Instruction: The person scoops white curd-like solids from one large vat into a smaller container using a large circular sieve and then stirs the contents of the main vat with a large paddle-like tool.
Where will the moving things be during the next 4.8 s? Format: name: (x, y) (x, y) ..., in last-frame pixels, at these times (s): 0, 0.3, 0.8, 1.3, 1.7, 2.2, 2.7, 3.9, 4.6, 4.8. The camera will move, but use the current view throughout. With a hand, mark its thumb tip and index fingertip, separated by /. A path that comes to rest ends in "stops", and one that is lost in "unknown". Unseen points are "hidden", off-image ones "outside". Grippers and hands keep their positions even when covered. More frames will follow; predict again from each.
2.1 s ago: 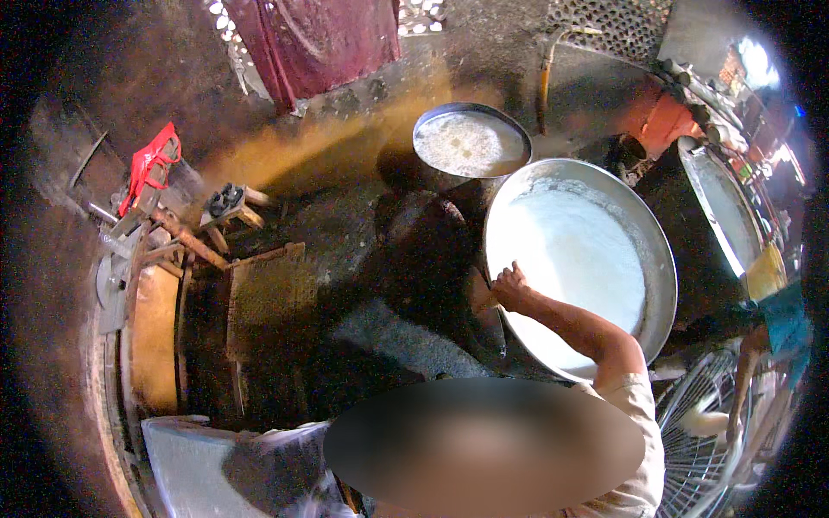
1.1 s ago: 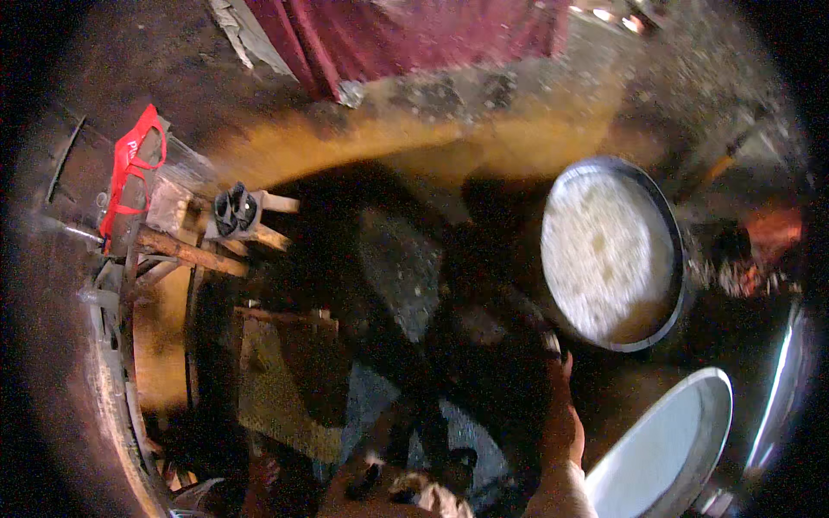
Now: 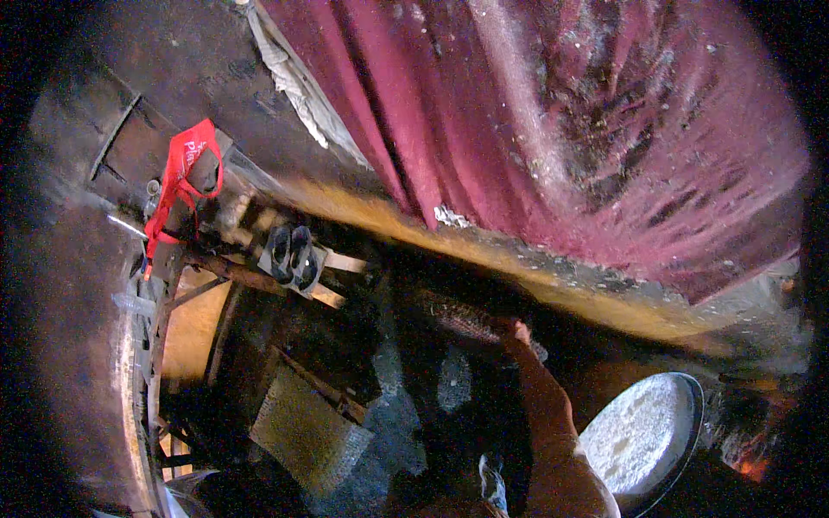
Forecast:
round woven bamboo sieve: (474, 322) (491, 300) (482, 297) stops
wide metal scoop with wooden handle: outside outside outside outside outside outside (655, 463) (622, 461) outside outside
left hand: outside (320, 516)/(324, 509) (356, 402)/(363, 398) (458, 432)/(459, 427) (460, 468)/(461, 461) (425, 460)/(426, 454) (442, 421)/(443, 414) (432, 403)/(433, 400) (494, 459)/(490, 451) (488, 451)/(482, 444)
right hand: (507, 329)/(508, 316) (508, 324)/(509, 306) outside outside outside outside (616, 501)/(609, 501) (567, 508)/(566, 511) outside outside

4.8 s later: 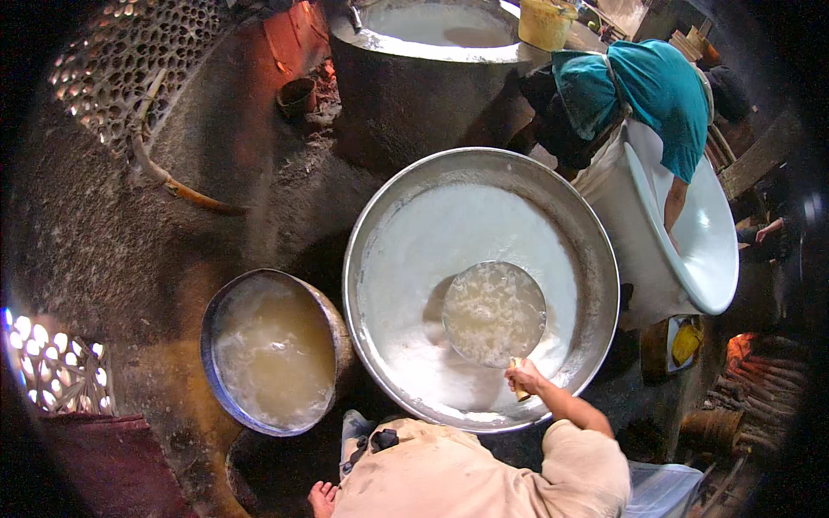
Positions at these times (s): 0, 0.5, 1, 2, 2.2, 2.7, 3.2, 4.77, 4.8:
wide metal scoop with wooden handle: (494, 313) (475, 320) (288, 291) (283, 358) (283, 355) (438, 312) (490, 322) (293, 358) (291, 357)
left hand: (314, 477)/(319, 476) (277, 445)/(279, 442) (296, 482)/(299, 479) outside (320, 507)/(324, 503) (312, 468)/(317, 463) (303, 473)/(305, 468) outside outside
right hand: (503, 374)/(508, 373) (442, 364)/(447, 368) (327, 354)/(331, 352) (320, 401)/(325, 401) (336, 395)/(340, 392) (485, 372)/(490, 371) (481, 375)/(482, 377) (321, 394)/(326, 399) (321, 396)/(326, 400)

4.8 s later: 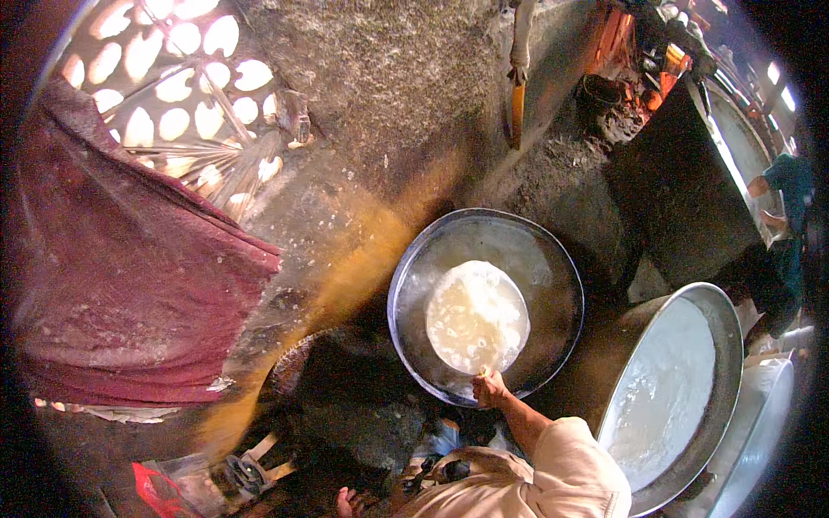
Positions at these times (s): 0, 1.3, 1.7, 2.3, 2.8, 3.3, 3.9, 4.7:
wide metal scoop with wooden handle: (477, 317) (637, 420) (639, 387) (531, 282) (474, 321) (595, 345) (650, 410) (636, 345)
left hand: (348, 491)/(352, 488) (424, 434)/(425, 434) (405, 410)/(402, 406) (342, 462)/(343, 461) (348, 483)/(358, 483) (392, 446)/(394, 439) (425, 439)/(421, 431) (397, 432)/(397, 429)
right hand: (476, 374)/(478, 381) (599, 450)/(600, 451) (595, 422)/(592, 423) (563, 321)/(563, 325) (479, 377)/(476, 384) (603, 424)/(607, 425) (617, 454)/(619, 456) (591, 422)/(588, 424)

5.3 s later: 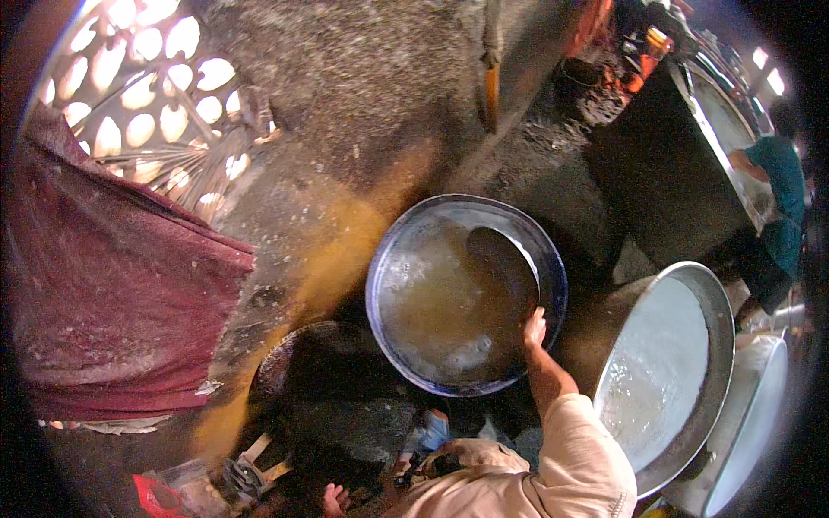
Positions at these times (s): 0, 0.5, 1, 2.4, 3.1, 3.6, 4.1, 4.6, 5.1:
wide metal scoop with wooden handle: (503, 272) (458, 302) (603, 341) (682, 412) (644, 327) (627, 397) (650, 454) (686, 408) (638, 408)
left hand: (331, 486)/(334, 483) (338, 487)/(345, 485) (390, 442)/(394, 435) (434, 414)/(432, 410) (397, 413)/(398, 411) (444, 388)/(444, 387) (483, 416)/(482, 413) (464, 445)/(462, 440) (472, 425)/(469, 420)
right hand: (532, 314)/(531, 315) (467, 359)/(464, 368) (607, 419)/(612, 421) (682, 457)/(676, 454) (658, 357)/(664, 351) (635, 420)/(638, 422) (659, 486)/(667, 474) (682, 442)/(687, 440) (635, 446)/(637, 443)

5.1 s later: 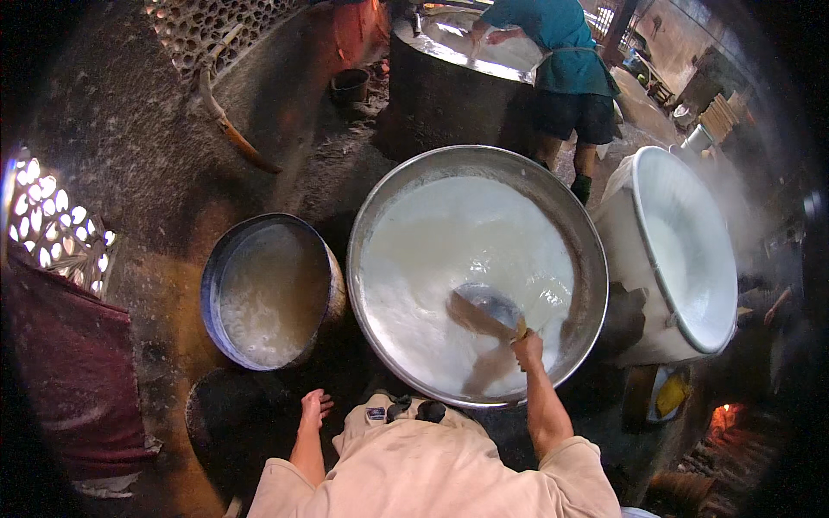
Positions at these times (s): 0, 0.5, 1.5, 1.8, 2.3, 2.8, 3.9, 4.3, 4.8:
wide metal scoop with wooden handle: (487, 304) (421, 312) (456, 310) (499, 338) (552, 272) (481, 306) (415, 274) (471, 323) (537, 321)
left hand: (320, 391)/(323, 390) (312, 364)/(315, 364) (308, 374)/(311, 374) (324, 367)/(328, 365) (330, 399)/(332, 397) (321, 388)/(324, 387) (305, 391)/(309, 392) (322, 381)/(325, 381) (353, 373)/(356, 370)
right hand: (516, 340)/(519, 336) (462, 359)/(467, 343) (488, 330)/(489, 318) (534, 360)/(536, 351) (582, 315)/(588, 302) (511, 342)/(515, 335) (458, 293)/(458, 283) (500, 342)/(503, 335) (590, 355)/(591, 330)

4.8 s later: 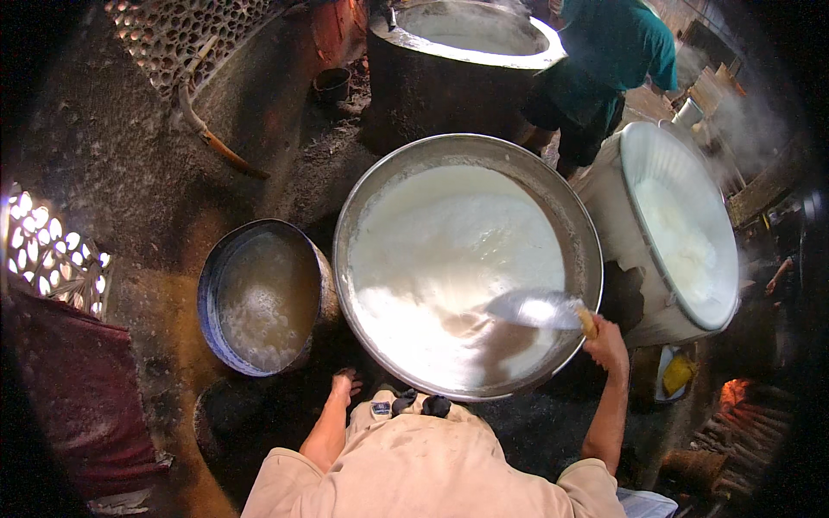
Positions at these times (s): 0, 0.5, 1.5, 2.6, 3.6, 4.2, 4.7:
wide metal scoop with wooden handle: (532, 308) (500, 288) (393, 235) (527, 327) (444, 315) (398, 230) (436, 298)
left hand: (352, 371)/(356, 367) (341, 393)/(349, 388) (362, 301)/(357, 293) (355, 311)/(345, 301) (358, 312)/(352, 307) stops
right hand: (589, 340)/(589, 314) (533, 323)/(536, 312) (451, 268)/(450, 246) (581, 350)/(577, 328) (478, 349)/(482, 336) (448, 265)/(448, 245) (476, 315)/(478, 307)

